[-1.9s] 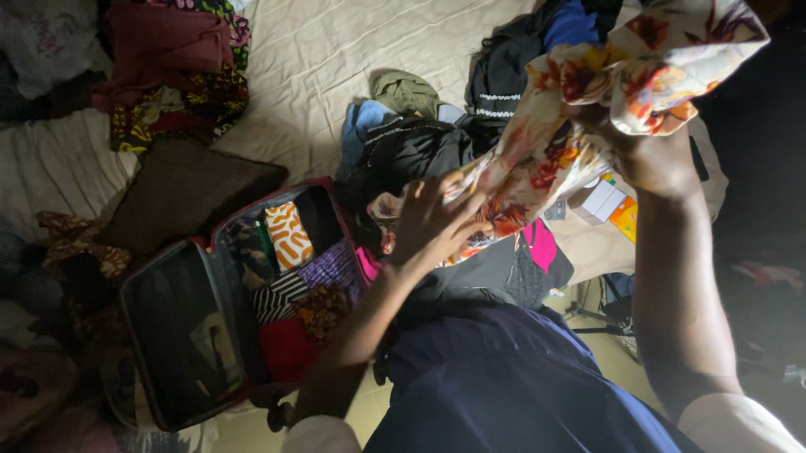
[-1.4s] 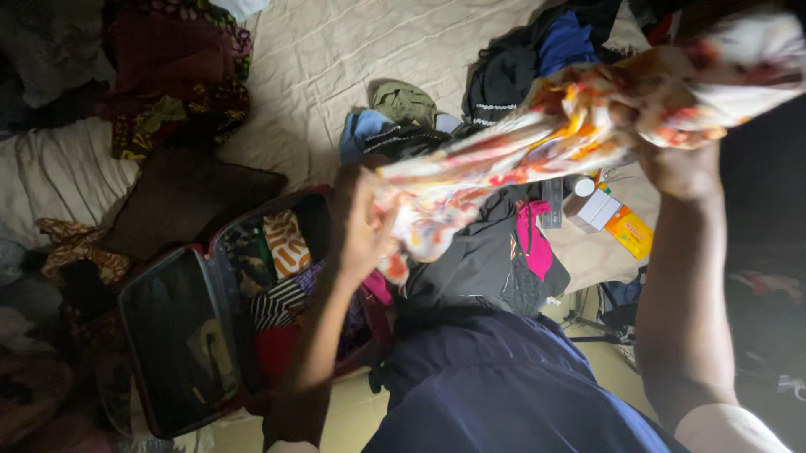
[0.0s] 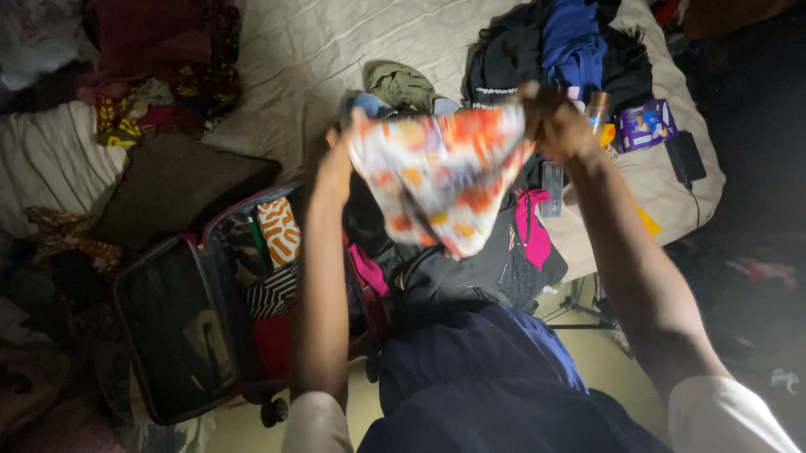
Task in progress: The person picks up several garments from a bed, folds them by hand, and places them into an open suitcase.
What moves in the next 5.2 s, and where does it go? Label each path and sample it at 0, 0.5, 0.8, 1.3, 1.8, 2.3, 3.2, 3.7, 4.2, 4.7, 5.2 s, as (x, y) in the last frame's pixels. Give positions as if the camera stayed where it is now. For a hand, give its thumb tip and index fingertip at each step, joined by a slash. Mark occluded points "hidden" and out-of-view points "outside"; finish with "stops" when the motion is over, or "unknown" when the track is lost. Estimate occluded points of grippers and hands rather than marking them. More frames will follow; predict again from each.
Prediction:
white floral garment: (441, 170) (417, 127) (432, 203) (432, 210) (423, 172) (419, 144) (419, 169) (427, 166) (433, 159) (453, 158) (471, 154)
left hand: (355, 121)/(346, 123) (343, 197)/(336, 202) (386, 279)/(378, 281) (381, 278)/(385, 282) (360, 154)/(360, 167) (422, 203)/(411, 162) (378, 204)/(339, 213) (385, 212)/(366, 209) (390, 207)/(376, 200) (439, 180)/(430, 177) (453, 166)/(425, 155)
right hand: (530, 107)/(523, 106) (519, 166)/(517, 156) (505, 268)/(495, 256) (507, 264)/(509, 253) (462, 137)/(469, 134) (451, 196)/(439, 158) (413, 176)/(423, 150) (425, 166)/(426, 139) (416, 195)/(419, 154) (421, 213)/(430, 191) (485, 187)/(472, 181)

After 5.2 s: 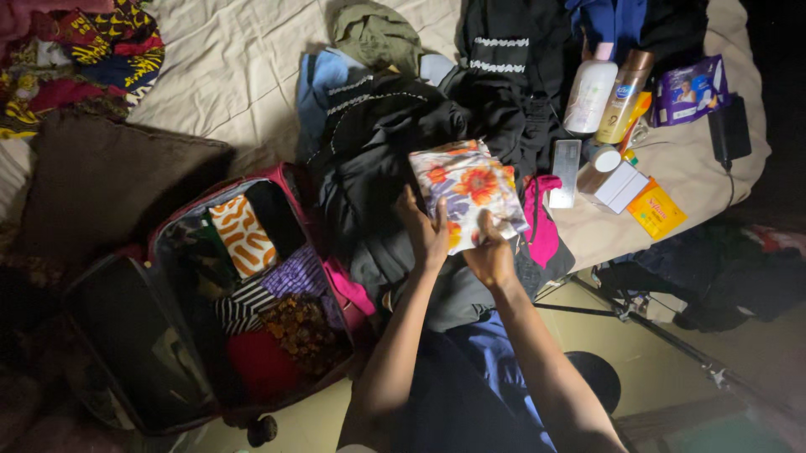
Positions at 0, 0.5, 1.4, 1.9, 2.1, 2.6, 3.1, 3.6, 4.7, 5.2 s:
white floral garment: (469, 193) (474, 202) (266, 337) (187, 271) (163, 272) (176, 270) (162, 274) (219, 273) stops
dark grey garment: (397, 239) (397, 239) (397, 239) (397, 239) (397, 239) (397, 239) (397, 239) (397, 239) (394, 210) (414, 202)
left hand: (446, 200)/(410, 183) (467, 205)/(455, 190) (251, 338)/(257, 341) (169, 301)/(136, 298) (168, 291)/(131, 280) (195, 284)/(159, 270) (188, 287)/(171, 271) (361, 292)/(344, 280) (318, 339)/(297, 282) (264, 251)/(240, 193)
right hand: (487, 218)/(471, 206) (522, 227)/(546, 214) (260, 333)/(257, 328) (216, 258)/(227, 261) (184, 270)/(186, 250) (177, 281)/(166, 262) (203, 318)/(201, 301) (385, 321)/(385, 313) (441, 260)/(449, 230) (487, 206)/(480, 182)

